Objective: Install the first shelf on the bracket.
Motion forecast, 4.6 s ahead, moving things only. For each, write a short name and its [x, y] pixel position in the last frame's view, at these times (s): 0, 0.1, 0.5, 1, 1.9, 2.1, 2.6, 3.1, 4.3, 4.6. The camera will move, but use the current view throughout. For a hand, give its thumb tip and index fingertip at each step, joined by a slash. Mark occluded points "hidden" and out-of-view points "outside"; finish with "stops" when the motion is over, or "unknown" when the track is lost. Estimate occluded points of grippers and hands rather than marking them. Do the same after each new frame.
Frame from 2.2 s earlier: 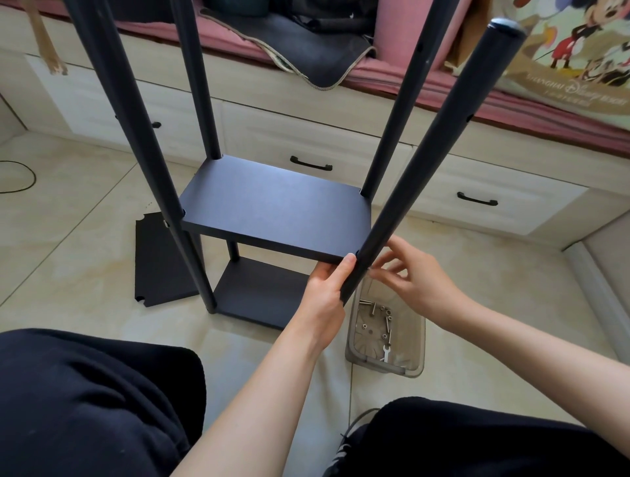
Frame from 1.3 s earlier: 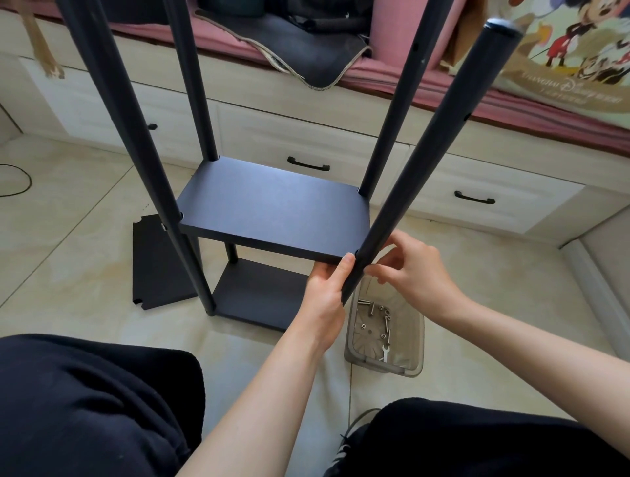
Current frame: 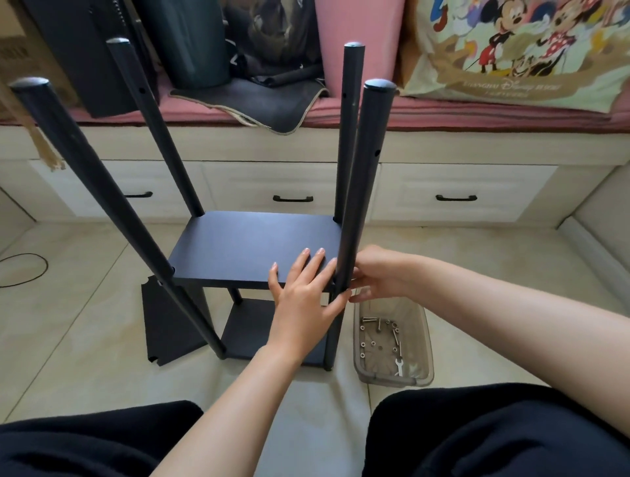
black four-post shelf rack: [258, 248] [258, 248] [258, 248] [258, 248] [258, 248] [258, 248] [258, 248] [269, 235] [114, 267] [95, 302]
left hand: [347, 289]/[337, 257] [345, 292]/[339, 261] [339, 290]/[338, 264] [339, 288]/[335, 269] [338, 286]/[336, 262] [340, 286]/[338, 259] [350, 291]/[352, 248] [344, 289]/[364, 238] [60, 299]/[46, 246] [9, 355]/outside
right hand: [343, 268]/[332, 275] [343, 270]/[331, 276] [357, 278]/[349, 284] [388, 343]/[384, 347] [382, 341]/[378, 338] [376, 335]/[375, 332] [361, 294]/[353, 300] [338, 290]/[330, 300] [177, 251]/[177, 256] [130, 270]/[131, 275]

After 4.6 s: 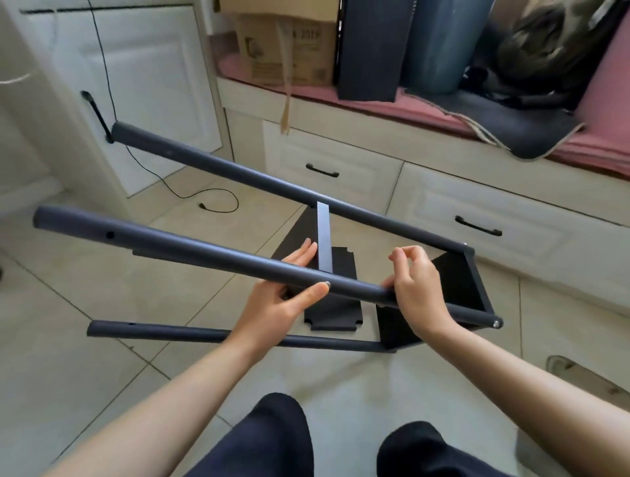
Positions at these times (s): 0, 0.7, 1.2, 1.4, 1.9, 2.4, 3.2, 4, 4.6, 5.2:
black four-post shelf rack: [310, 258] [295, 291] [288, 305] [288, 305] [288, 308] [286, 325] [286, 329] stops
left hand: [327, 289]/[316, 242] [292, 322]/[284, 290] [282, 344]/[284, 352] [284, 341]/[258, 376] [285, 350]/[301, 278] [286, 379]/[304, 317] [292, 382]/[304, 319] [294, 382]/[300, 318] stops
right hand: [396, 251]/[390, 254] [361, 275]/[361, 280] [353, 298]/[354, 304] [352, 299]/[353, 304] [348, 310]/[352, 316] [326, 323]/[330, 330] [289, 354]/[291, 356] [287, 358]/[286, 360] stops

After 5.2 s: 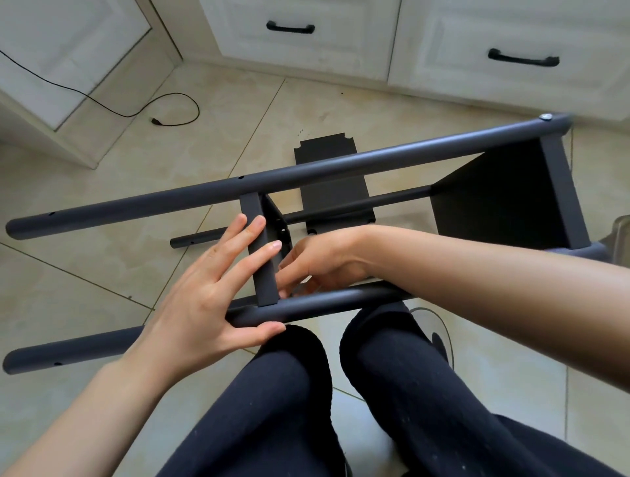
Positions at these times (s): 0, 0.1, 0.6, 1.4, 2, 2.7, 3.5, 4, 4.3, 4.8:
black four-post shelf rack: [264, 258] [263, 259] [261, 261] [261, 260] [260, 257] [262, 257] [265, 239] [268, 236] [267, 238] [287, 208]
left hand: [281, 322]/[274, 239] [281, 322]/[274, 241] [282, 327]/[278, 244] [285, 325]/[279, 246] [283, 324]/[279, 245] [283, 320]/[277, 241] [280, 300]/[264, 233] [203, 332]/[214, 328] [194, 304]/[207, 299] [199, 249]/[179, 228]
right hand: [274, 290]/[275, 294] [274, 287]/[276, 291] [272, 291]/[281, 298] [272, 288]/[282, 296] [273, 294]/[283, 297] [276, 290]/[281, 292] [295, 172]/[282, 166] [310, 163]/[281, 143] [323, 160]/[282, 140] [360, 125]/[335, 102]

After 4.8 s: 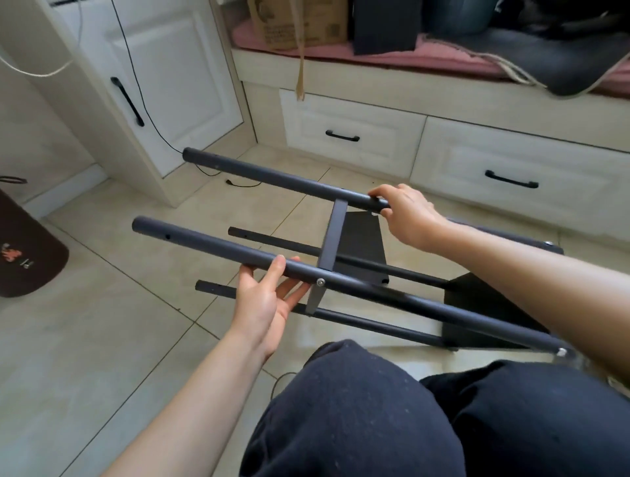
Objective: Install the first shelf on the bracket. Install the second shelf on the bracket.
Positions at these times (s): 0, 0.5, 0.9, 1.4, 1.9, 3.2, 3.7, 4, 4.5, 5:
black four-post shelf rack: [330, 251] [400, 197] [521, 188] [558, 200] [545, 221] [527, 226] [493, 223] [492, 226] [479, 226] [471, 228]
left hand: [278, 261]/[266, 248] [381, 152]/[370, 139] [529, 141]/[517, 120] [538, 170]/[545, 145] [504, 219]/[508, 191] [558, 216]/[553, 206] [584, 208]/[557, 172] [580, 210]/[566, 174] [582, 212]/[570, 175] [579, 212]/[574, 174]
right hand: [385, 206]/[371, 191] [497, 186]/[492, 169] [600, 245]/[612, 227] [586, 295]/[614, 281] [588, 308]/[593, 314] outside/[614, 193] [597, 154]/[591, 140] [609, 146]/[602, 145] [606, 148]/[592, 140] [596, 152]/[584, 140]

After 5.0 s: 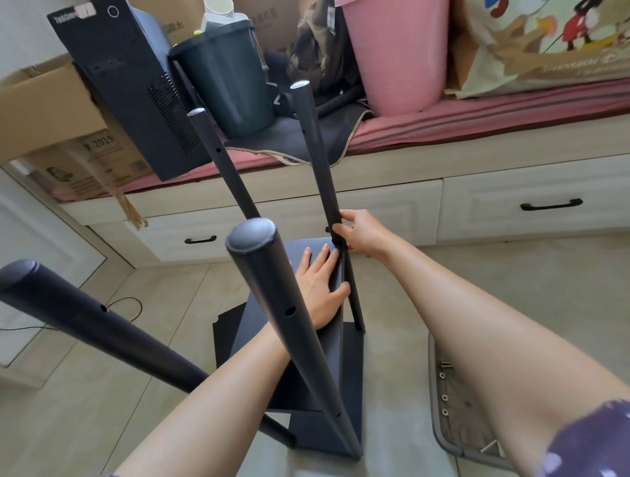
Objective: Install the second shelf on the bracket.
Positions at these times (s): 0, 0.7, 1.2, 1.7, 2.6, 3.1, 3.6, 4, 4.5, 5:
black four-post shelf rack: [290, 313] [288, 312] [287, 317] [301, 292] [301, 292] [301, 292] [301, 292] [304, 288] [309, 291] [310, 290]
silver bolt: hidden hidden hidden hidden hidden hidden hidden [383, 393] [364, 400] [370, 380]
left hand: [345, 276]/[334, 243] [301, 363]/[333, 356] [342, 419]/[333, 351] [352, 378]/[346, 331] [358, 371]/[350, 343] [360, 370]/[350, 347] [352, 372]/[344, 323] [335, 379]/[336, 364] [332, 364]/[331, 372] [343, 352]/[344, 353]
right hand: [336, 222]/[331, 211] [364, 337]/[350, 325] [316, 385]/[308, 381] [370, 361]/[366, 344] [464, 395]/[466, 383] [474, 389]/[465, 388] [430, 363]/[428, 358] [393, 403]/[398, 408] [374, 412]/[379, 419] [379, 394]/[385, 398]

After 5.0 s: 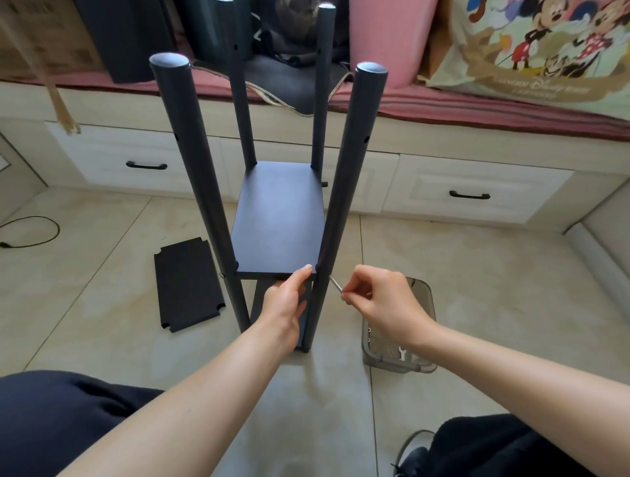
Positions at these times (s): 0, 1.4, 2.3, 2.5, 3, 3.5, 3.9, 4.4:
right hand: [342, 295]/[347, 297] [338, 284]/[340, 287] [334, 277]/[338, 281] [334, 279]/[339, 282] [337, 285]/[342, 285] [338, 284]/[343, 285] [341, 283]/[341, 285] [335, 281]/[336, 282]

